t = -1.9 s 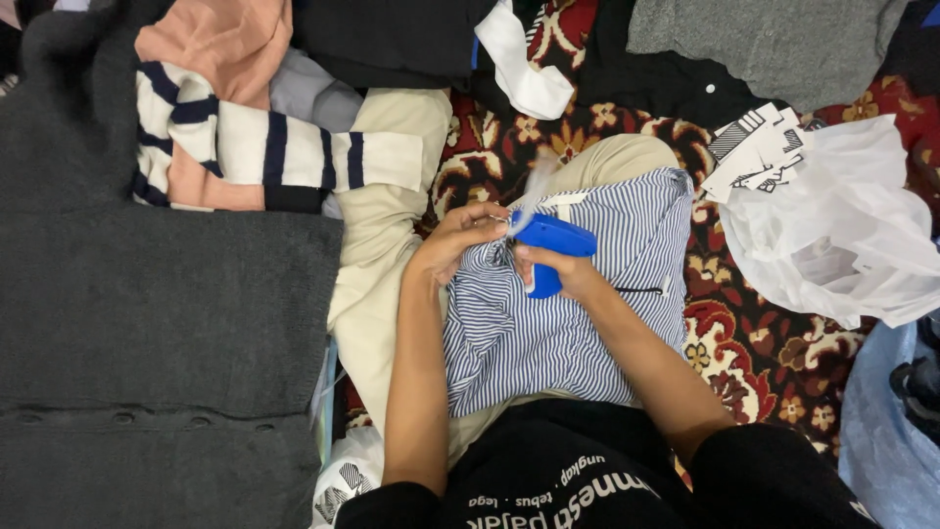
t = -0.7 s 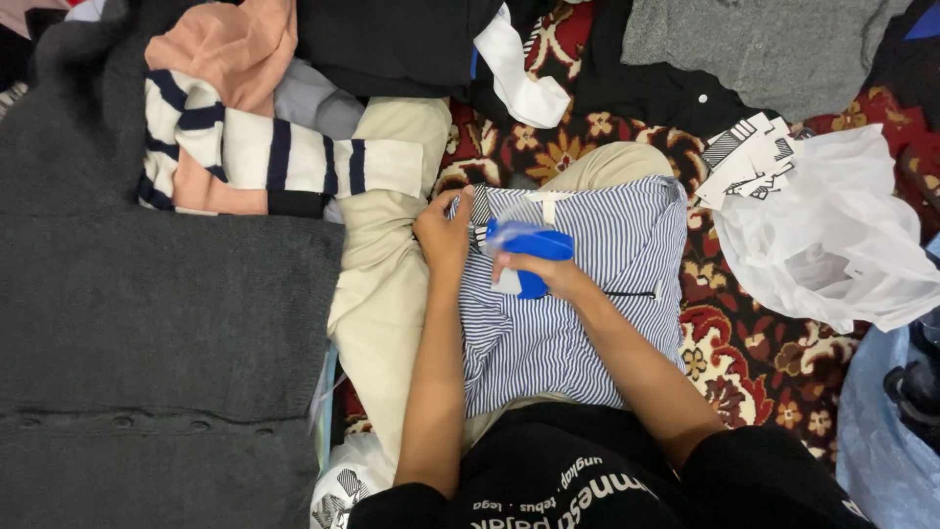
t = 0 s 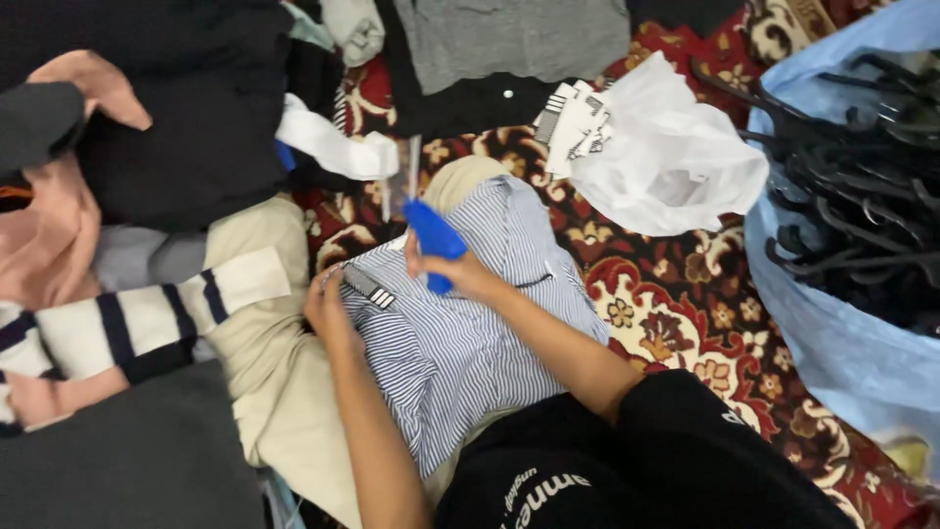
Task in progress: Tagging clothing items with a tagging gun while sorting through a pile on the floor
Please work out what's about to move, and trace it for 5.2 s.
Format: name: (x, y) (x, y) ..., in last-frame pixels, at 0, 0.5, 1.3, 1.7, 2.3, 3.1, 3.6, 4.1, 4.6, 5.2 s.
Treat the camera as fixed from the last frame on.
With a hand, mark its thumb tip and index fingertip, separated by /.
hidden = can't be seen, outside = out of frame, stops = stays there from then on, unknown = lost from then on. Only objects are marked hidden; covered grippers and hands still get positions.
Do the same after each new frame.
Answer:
blue tagging gun: (433, 237) (597, 179) (585, 242) (557, 270) (557, 270) (557, 270) (557, 270) (557, 270) hidden hidden
blue and white striped blouse: (470, 323) (465, 319) (458, 311) (465, 301) (403, 287) (439, 254) (442, 261) (440, 243) (377, 300) outside
left hand: (338, 271)/(338, 265) (354, 271)/(342, 262) (308, 268)/(320, 270) (315, 250)/(324, 251) (179, 262)/(149, 261) (392, 294)/(366, 316) (330, 305)/(330, 289) (339, 337)/(338, 321) (208, 420)/(201, 384) outside
right hand: (405, 263)/(403, 249) (575, 168)/(573, 189) (591, 258)/(606, 239) (515, 201)/(524, 178) (496, 133)/(501, 106) (511, 185)/(522, 183) (520, 200)/(527, 181) (545, 178)/(584, 207) (504, 186)/(499, 189) (108, 398)/(114, 394)

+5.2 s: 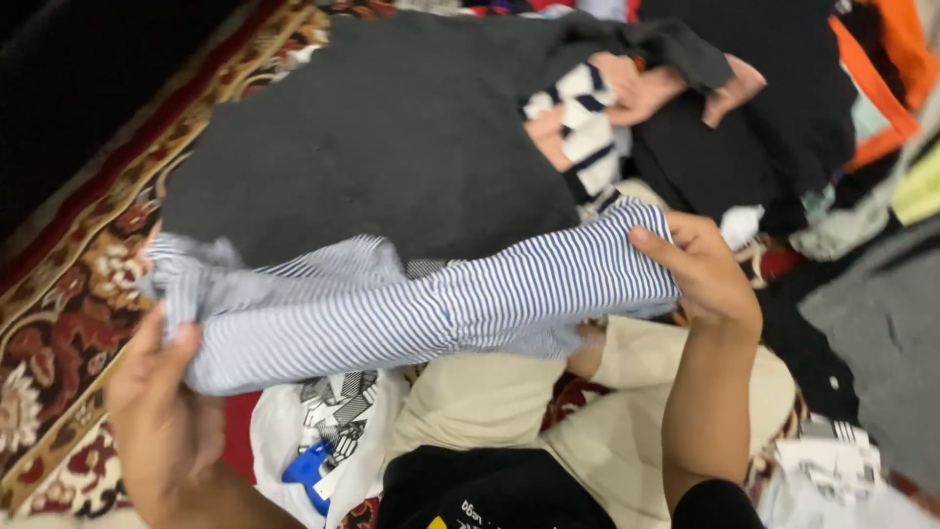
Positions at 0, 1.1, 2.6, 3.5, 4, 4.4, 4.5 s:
blue and white striped blouse: (433, 301) (341, 177) (378, 211) (393, 228) (380, 206) (376, 212) (358, 198)
left hand: (189, 337)/(187, 292) (240, 290)/(186, 296) (248, 118)/(245, 112) (284, 165)/(287, 139) (311, 185)/(295, 179) (254, 178)/(232, 157) (159, 136)/(135, 111)
right hand: (639, 235)/(626, 234) (471, 138)/(478, 131) (413, 105)/(395, 62) (363, 59)/(347, 23) (362, 24)/(366, 15) (375, 13)/(376, 11) (377, 1)/outside

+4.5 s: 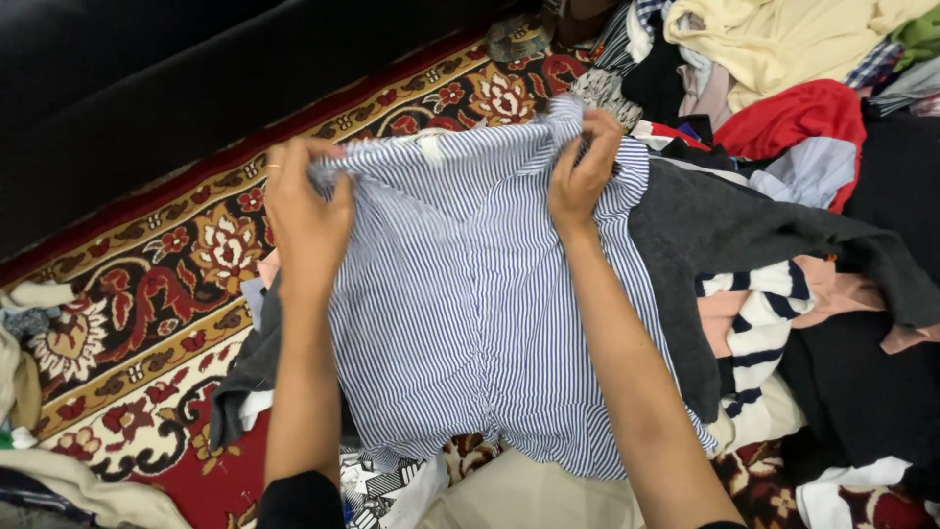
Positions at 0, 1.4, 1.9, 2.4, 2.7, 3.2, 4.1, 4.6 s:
blue and white striped blouse: (485, 294) (488, 271) (469, 282) (472, 286) (491, 293) (489, 307) (493, 319) (494, 304)
left hand: (344, 182)/(338, 161) (357, 180)/(357, 182) (445, 318)/(416, 282) (452, 330)/(424, 296) (432, 296)/(409, 262) (417, 317)/(395, 283) (383, 448)/(378, 444) (444, 328)/(429, 298)
right hand: (577, 129)/(576, 124) (631, 165)/(647, 137) (547, 345)/(557, 306) (549, 332)/(567, 297) (566, 270)/(569, 235) (589, 310)/(591, 273) (668, 382)/(692, 389) (641, 277)/(660, 251)

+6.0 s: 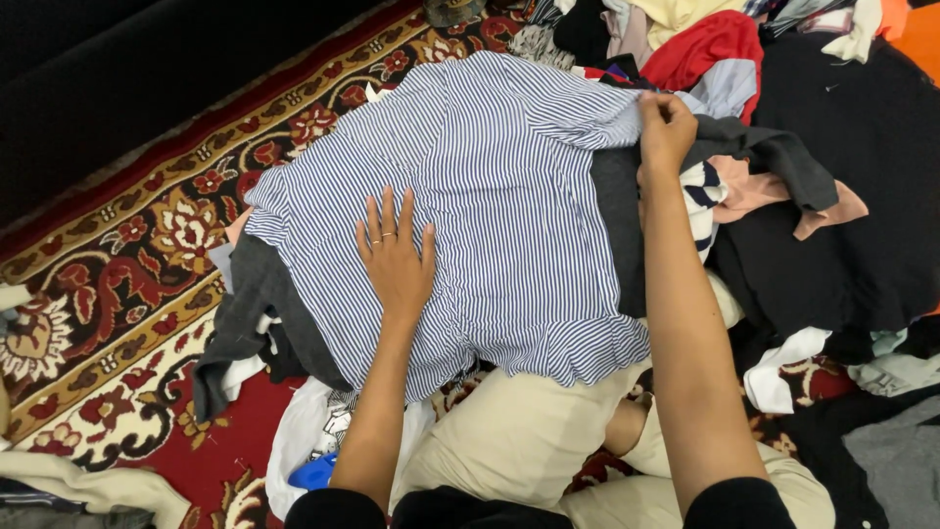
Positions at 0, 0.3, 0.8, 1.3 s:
right hand: (646, 97)/(642, 100) (648, 132)/(652, 112) (596, 259)/(623, 217) (541, 252)/(554, 220)

